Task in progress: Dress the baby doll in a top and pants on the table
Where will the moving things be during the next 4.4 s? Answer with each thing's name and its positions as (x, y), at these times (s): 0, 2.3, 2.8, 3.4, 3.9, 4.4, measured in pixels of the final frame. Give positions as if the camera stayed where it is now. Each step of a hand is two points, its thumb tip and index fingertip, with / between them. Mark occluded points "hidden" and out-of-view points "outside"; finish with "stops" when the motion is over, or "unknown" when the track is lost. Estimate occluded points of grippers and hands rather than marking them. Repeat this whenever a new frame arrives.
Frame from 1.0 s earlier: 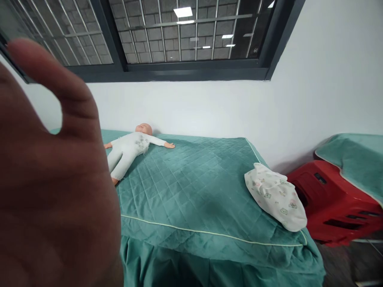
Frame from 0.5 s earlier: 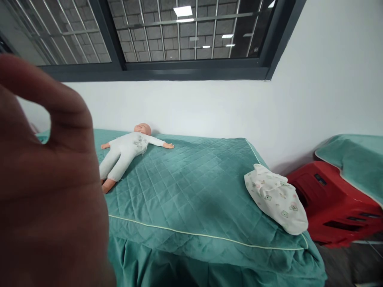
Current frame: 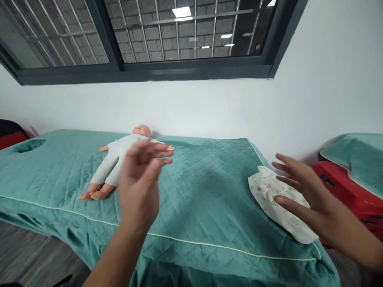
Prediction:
white patterned baby top: (269, 191) (193, 213) (204, 210) (207, 214) stops
white patterned baby pants: (284, 209) (181, 163) (213, 159) (250, 185) (244, 178) (261, 171)
right hand: (280, 195)/(283, 162) (189, 187)/(186, 175) (228, 149)/(227, 149) (248, 168)/(248, 167) (238, 176)/(238, 174) (266, 162)/(264, 158)

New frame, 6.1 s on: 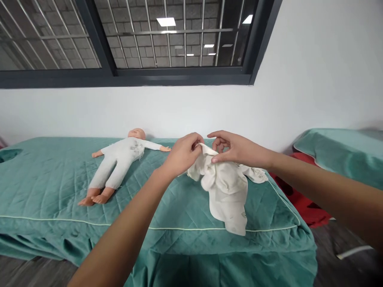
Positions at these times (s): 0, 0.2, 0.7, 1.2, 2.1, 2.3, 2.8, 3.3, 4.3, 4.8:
white patterned baby top: (225, 185) (215, 182) (190, 159) (196, 162) (190, 184) (190, 178) (191, 167) (193, 168) (193, 162) (193, 167)
left hand: (198, 147)/(203, 147) (198, 136)/(205, 136) (156, 136)/(163, 132) (152, 139)/(157, 139) (178, 166)/(174, 162) (176, 164)/(171, 158) (181, 154)/(177, 154) (182, 154)/(178, 156) (191, 171)/(189, 165) (148, 168)/(147, 165)
right hand: (212, 157)/(205, 139) (208, 149)/(205, 146) (228, 134)/(218, 134) (238, 141)/(232, 145) (194, 165)/(203, 155) (198, 161)/(203, 154) (199, 153)/(205, 147) (198, 154)/(205, 149) (194, 178)/(196, 169) (176, 155)/(179, 152)

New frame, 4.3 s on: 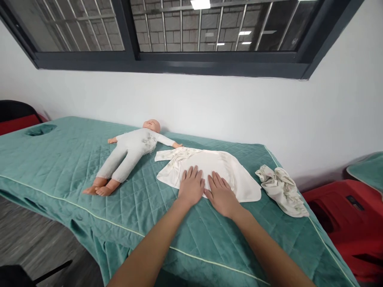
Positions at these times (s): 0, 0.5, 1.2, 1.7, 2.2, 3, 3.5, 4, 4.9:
white patterned baby top: (206, 169) (206, 175) (212, 172) (214, 173) (217, 172) (220, 173) (222, 173) (209, 175) (211, 173)
left hand: (202, 178)/(202, 170) (156, 166)/(155, 162) (163, 152)/(163, 148) (170, 177)/(170, 166) (161, 178)/(167, 169) (193, 184)/(192, 184) (198, 181)/(199, 182) (169, 169)/(169, 165) (194, 185)/(197, 184)
right hand: (205, 188)/(209, 176) (189, 156)/(192, 153) (193, 153)/(191, 150) (197, 157)/(196, 150) (195, 151)/(197, 148) (202, 157)/(203, 152) (205, 155)/(206, 151) (198, 148)/(198, 144) (250, 166)/(248, 166)

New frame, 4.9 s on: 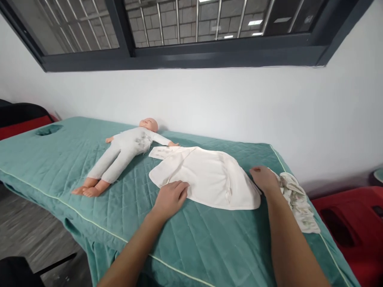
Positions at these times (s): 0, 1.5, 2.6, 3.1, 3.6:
white patterned baby top: (205, 177) (195, 175) stops
left hand: (185, 189)/(188, 188) (224, 172)/(224, 164) (219, 169)/(225, 170) unknown
right hand: (250, 169)/(249, 169) (232, 167)/(234, 163) (229, 166)/(226, 172) (233, 181)/(245, 187) (262, 164)/(265, 166)

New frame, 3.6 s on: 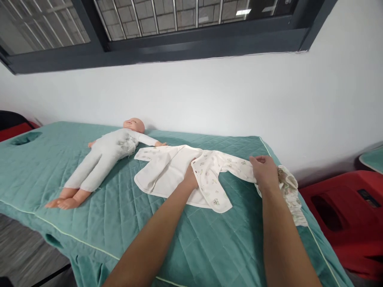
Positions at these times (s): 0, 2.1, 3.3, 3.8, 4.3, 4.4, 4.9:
baby doll with white cloth body: (115, 145) (115, 145) (116, 124) (184, 157) (198, 160) (196, 160) (198, 167)
white patterned baby top: (181, 173) (227, 184) (227, 184) (227, 184) (227, 184) (227, 184) (172, 178)
left hand: (209, 170)/(207, 163) (90, 155)/(94, 148) (93, 127)/(110, 128) (169, 158)/(180, 155) (176, 164)/(181, 164) (174, 166)/(180, 166) (169, 161)/(171, 158)
right hand: (250, 157)/(254, 158) (214, 162)/(216, 158) (131, 99)/(143, 103) unknown

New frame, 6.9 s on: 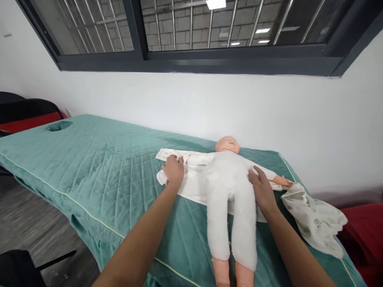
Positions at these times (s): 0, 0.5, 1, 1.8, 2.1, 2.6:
baby doll with white cloth body: (229, 175) (213, 167) (213, 165) (211, 169) stops
white patterned baby top: (197, 179) (187, 181) (185, 180) (196, 162) (195, 168) (196, 170)
left hand: (180, 157)/(176, 157) (187, 156)/(186, 156) (198, 146)/(197, 151) (203, 184)/(209, 176) (175, 196)/(189, 182) (181, 195)/(187, 198)
right hand: (250, 170)/(252, 166) (232, 160)/(235, 157) (230, 165)/(232, 157) (222, 166)/(224, 159) unknown

